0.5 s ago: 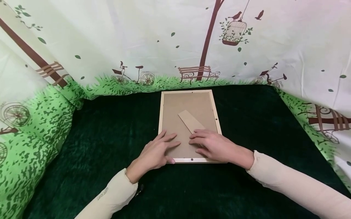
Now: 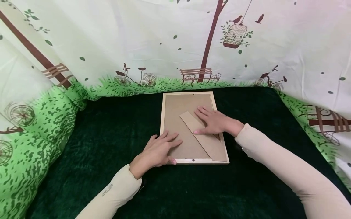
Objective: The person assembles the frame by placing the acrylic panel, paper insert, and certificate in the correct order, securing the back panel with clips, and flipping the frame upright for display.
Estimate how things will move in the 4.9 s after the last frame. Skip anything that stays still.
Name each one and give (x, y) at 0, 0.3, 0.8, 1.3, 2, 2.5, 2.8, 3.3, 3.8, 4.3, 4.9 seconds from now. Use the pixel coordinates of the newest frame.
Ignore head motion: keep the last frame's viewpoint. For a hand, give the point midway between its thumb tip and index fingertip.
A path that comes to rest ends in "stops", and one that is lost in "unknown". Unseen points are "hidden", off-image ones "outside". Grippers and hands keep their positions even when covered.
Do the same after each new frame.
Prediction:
right hand: (197, 122) (195, 122) (217, 123) (218, 118) (217, 117) (217, 118) (216, 118) (217, 126) (221, 128) (223, 129) (226, 139)

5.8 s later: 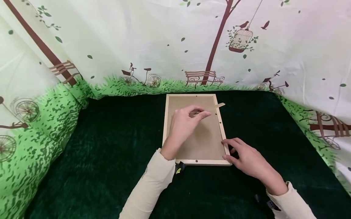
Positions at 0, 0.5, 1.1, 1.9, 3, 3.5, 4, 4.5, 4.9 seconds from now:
left hand: (212, 112) (212, 114) (220, 132) (183, 166) (189, 160) (190, 158) (190, 158) (193, 155) (193, 152)
right hand: (226, 151) (226, 150) (225, 150) (227, 157) (212, 147) stops

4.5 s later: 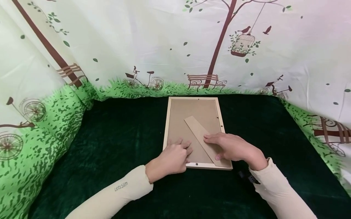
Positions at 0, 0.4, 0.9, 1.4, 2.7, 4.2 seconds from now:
right hand: (214, 150) (214, 151) (213, 150) (213, 150) (200, 108) unknown

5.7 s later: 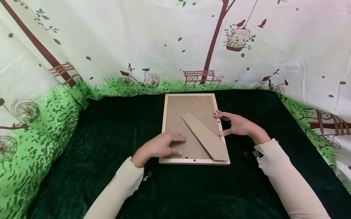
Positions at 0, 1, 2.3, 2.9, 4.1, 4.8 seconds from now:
left hand: (187, 147) (171, 112) (171, 112) (172, 111) (168, 142) (168, 141)

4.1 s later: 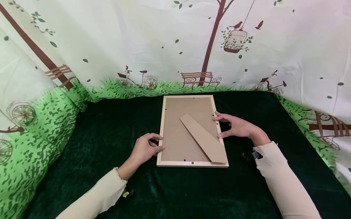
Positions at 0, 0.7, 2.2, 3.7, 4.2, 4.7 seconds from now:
wooden picture frame with back panel and stand: (190, 129) (190, 129) (191, 129) (183, 119) (184, 116) (185, 105)
left hand: (165, 145) (165, 143) (164, 145) (156, 129) (163, 127) (161, 113)
right hand: (219, 128) (218, 128) (205, 133) (197, 127) (200, 125) (199, 123)

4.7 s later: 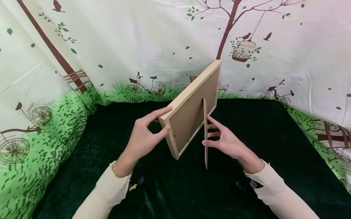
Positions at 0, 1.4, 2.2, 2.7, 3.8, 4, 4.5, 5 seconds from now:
wooden picture frame with back panel and stand: (193, 111) (200, 110) (201, 109) (200, 108) (198, 105) (197, 104) (198, 106) (199, 106)
left hand: (172, 118) (166, 121) (161, 119) (160, 117) (149, 98) (147, 99) (149, 97) (148, 90)
right hand: (207, 128) (238, 103) (248, 89) (248, 87) (253, 87) (255, 85) (255, 89) (257, 99)

